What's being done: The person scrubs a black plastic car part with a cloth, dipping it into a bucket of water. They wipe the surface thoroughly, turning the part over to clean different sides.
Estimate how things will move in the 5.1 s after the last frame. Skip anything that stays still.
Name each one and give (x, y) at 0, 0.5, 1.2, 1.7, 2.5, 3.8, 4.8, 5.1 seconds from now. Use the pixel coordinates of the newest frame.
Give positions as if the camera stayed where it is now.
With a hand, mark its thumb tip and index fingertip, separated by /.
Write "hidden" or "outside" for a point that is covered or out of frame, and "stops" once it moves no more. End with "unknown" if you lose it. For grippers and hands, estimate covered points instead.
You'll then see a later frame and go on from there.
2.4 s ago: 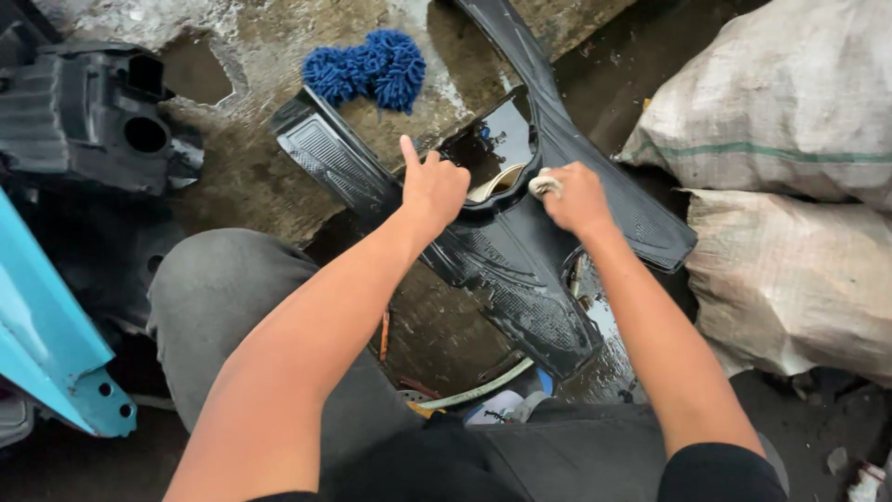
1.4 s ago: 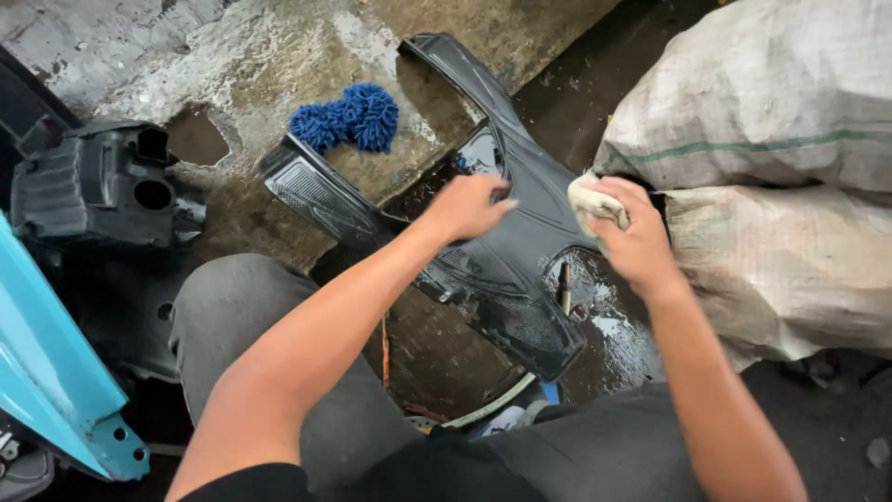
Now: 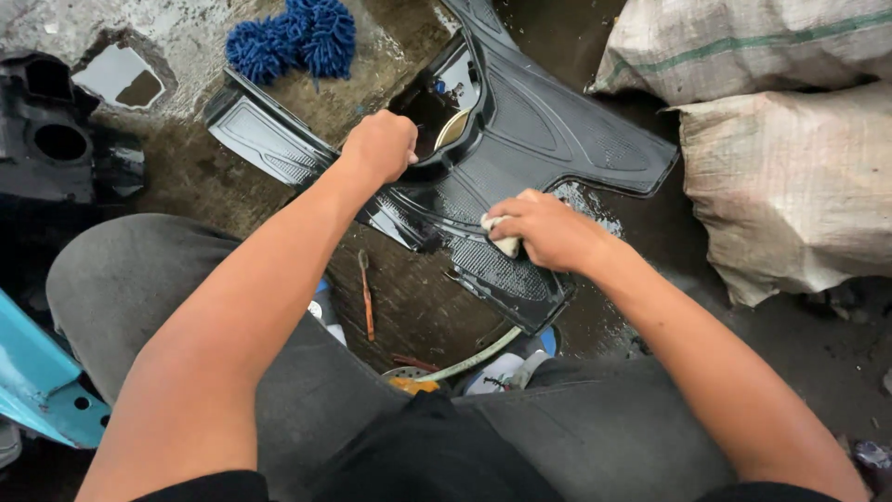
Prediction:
black plastic scooter floor panel: (499, 165) (504, 173) (501, 165) (504, 156) (497, 162) (511, 147) (493, 167) (490, 165)
off-white cloth: (502, 234) (540, 268) (571, 282) (437, 180) (389, 193) (439, 204) (445, 245) (482, 273)
left hand: (412, 159)/(405, 155) (411, 157)/(405, 155) (405, 155)/(401, 147) (398, 163)/(397, 147) (388, 150)/(399, 143) (398, 153)/(395, 137) (394, 150)/(390, 140) (396, 145)/(391, 134)
right hand: (529, 230)/(499, 242) (573, 269)/(531, 278) (608, 288)/(558, 277) (452, 202)/(436, 187) (409, 202)/(388, 186) (477, 209)/(427, 205) (478, 243)/(433, 243) (518, 270)/(481, 276)

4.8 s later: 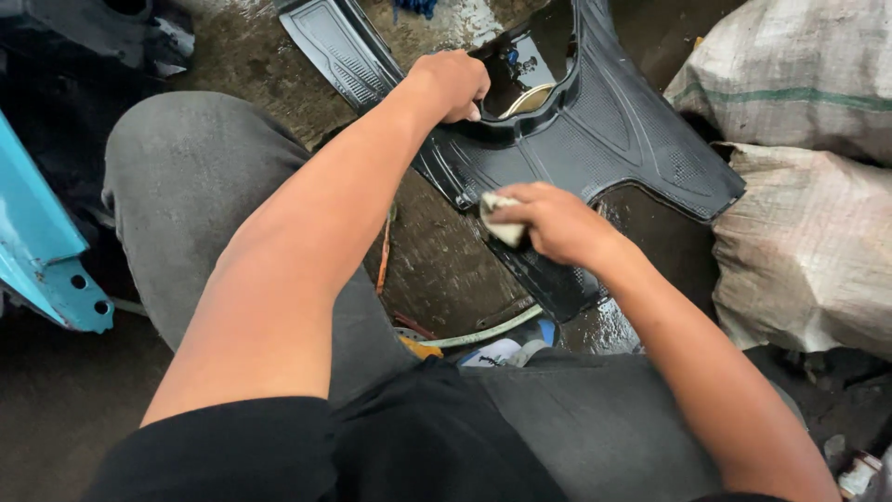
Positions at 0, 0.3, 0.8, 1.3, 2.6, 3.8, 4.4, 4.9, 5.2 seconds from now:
black plastic scooter floor panel: (560, 160) (557, 158) (567, 154) (554, 158) (561, 162) (599, 143) (584, 170) (726, 67) (749, 62)
off-white cloth: (502, 219) (531, 257) (547, 261) (536, 289) (644, 270) (592, 176) (716, 204) (877, 199) outside
left hand: (469, 114)/(468, 103) (472, 109)/(470, 97) (469, 112)/(469, 99) (467, 116)/(466, 105) (472, 134)/(468, 122) (529, 148)/(523, 139) (506, 172)/(503, 159) (578, 81)/(589, 56) (598, 57)/(607, 29)
right hand: (535, 227)/(491, 213) (567, 263)/(528, 260) (595, 273)/(536, 265) (570, 297)/(533, 290) (683, 285)/(628, 275) (590, 201)/(582, 170) (711, 221)/(712, 193) (849, 216)/(887, 184) (882, 224)/outside

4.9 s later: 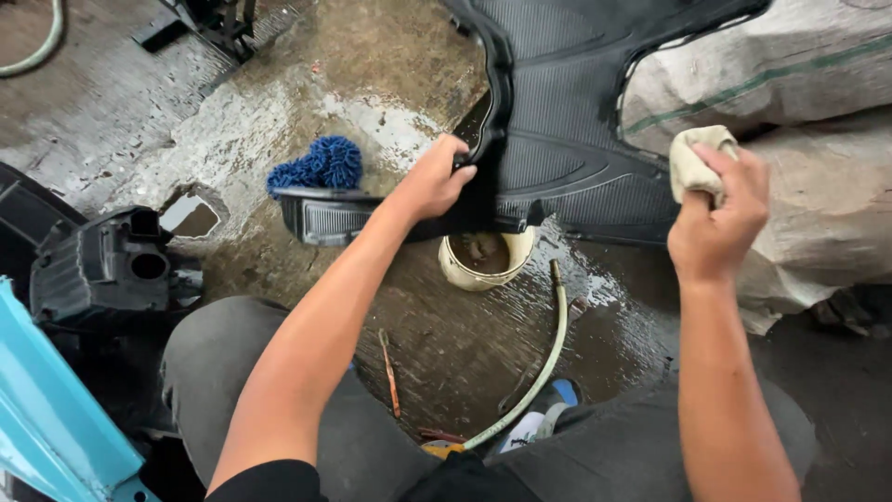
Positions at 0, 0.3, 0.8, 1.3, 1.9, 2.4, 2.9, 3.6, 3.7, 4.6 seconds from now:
black plastic scooter floor panel: (560, 119) (568, 112) (576, 119) (542, 150) (534, 171) (538, 177) (530, 180) (530, 172) (529, 167) (532, 174)
off-white cloth: (700, 162) (717, 161) (737, 119) (541, 179) (515, 213) (511, 252) (494, 244) (515, 234) (542, 222) (529, 243)
left hand: (468, 172)/(465, 154) (468, 154)/(464, 136) (498, 186)/(494, 169) (507, 221)/(493, 209) (502, 207)/(496, 214) (512, 210)/(502, 218) (454, 263)/(460, 258) (462, 256)/(466, 254) (462, 256)/(466, 253) (457, 252)/(459, 254)
right hand: (693, 179)/(695, 150) (704, 180)/(709, 149) (732, 125)/(727, 110) (550, 196)/(533, 179) (520, 236)/(515, 225) (512, 263)/(504, 246) (497, 261)/(491, 243) (518, 247)/(514, 227) (542, 237)/(533, 219) (536, 261)/(523, 238)

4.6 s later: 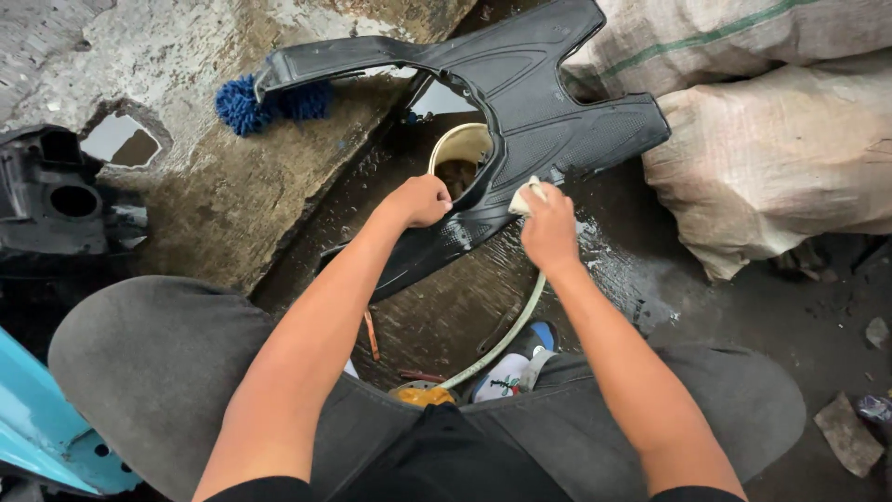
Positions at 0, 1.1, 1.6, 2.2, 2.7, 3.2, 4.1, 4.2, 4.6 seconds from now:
black plastic scooter floor panel: (532, 119) (531, 112) (530, 112) (545, 96) (543, 87) (544, 80) (527, 65) (530, 64) (523, 63)
off-white cloth: (525, 197) (464, 214) (514, 190) (501, 176) (498, 177) (423, 245) (508, 170) (503, 159) (437, 215)
left hand: (448, 205)/(449, 206) (448, 209)/(444, 217) (470, 185)/(466, 198) (420, 207)/(425, 206) (424, 233)/(422, 224) (424, 231)/(421, 225) (423, 228)/(421, 223) (423, 226)/(420, 221) (417, 218)/(415, 221)
right hand: (533, 216)/(520, 191) (468, 234)/(463, 216) (509, 203)/(507, 187) (505, 195)/(499, 176) (504, 198)/(499, 179) (431, 257)/(422, 241) (514, 188)/(504, 171) (511, 181)/(500, 160) (449, 231)/(434, 211)

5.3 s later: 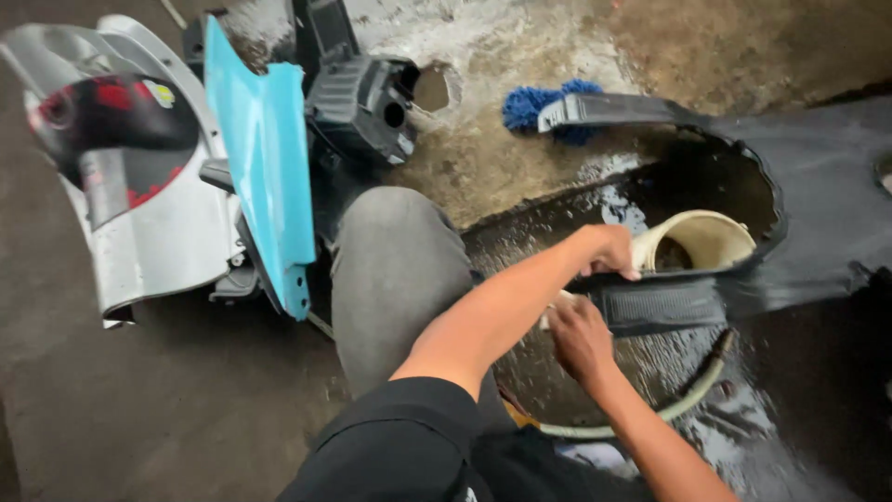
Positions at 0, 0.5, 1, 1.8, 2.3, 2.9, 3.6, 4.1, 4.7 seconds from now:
black plastic scooter floor panel: (822, 202) (819, 214) (805, 219) (847, 219) (866, 218) (873, 230) (868, 236) (860, 231) (845, 213)
off-white cloth: (556, 308) (611, 296) (528, 341) (748, 310) (610, 324) (757, 334) (655, 347) (591, 346) (602, 315)
left hand: (631, 281)/(614, 273) (648, 271)/(627, 262) (648, 264)/(628, 269) (647, 273)/(620, 273) (640, 278)/(617, 275) (638, 283)/(612, 279) (638, 282)/(612, 280) (636, 279)/(612, 280) (629, 281)/(608, 283)
right hand: (551, 319)/(549, 312) (613, 314)/(619, 303) (531, 345)/(528, 342) (749, 337)/(738, 305) (625, 344)/(604, 325) (731, 340)/(776, 324) (635, 348)/(669, 337) (579, 338)/(612, 347) (557, 311)/(550, 306)

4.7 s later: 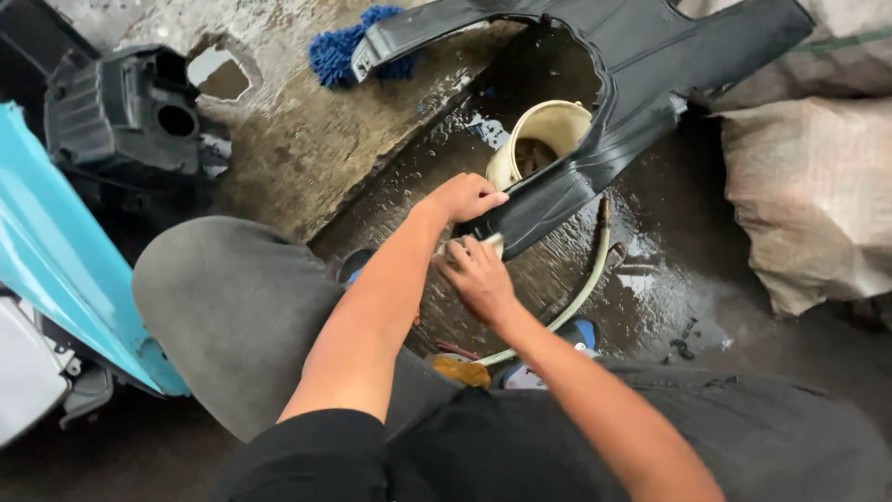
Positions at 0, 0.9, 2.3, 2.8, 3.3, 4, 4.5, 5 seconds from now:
black plastic scooter floor panel: (644, 59) (630, 59) (658, 63) (643, 83) (631, 76) (664, 150) (633, 134) (618, 125)
off-white cloth: (488, 245) (478, 257) (566, 193) (584, 181) (647, 121) (687, 51) outside (883, 83)
left hand: (502, 200)/(487, 209) (499, 202)/(491, 214) (496, 209)/(477, 216) (509, 189)/(494, 193) (488, 117)/(506, 79) (645, 139)/(655, 115) (635, 125)/(613, 101) (595, 123)/(588, 115)
right hand: (446, 261)/(438, 260) (488, 263)/(479, 255) (590, 199)/(565, 183) (611, 195)/(581, 166) (642, 135)/(641, 91) (706, 70)/(691, 15) outside (881, 113)/outside

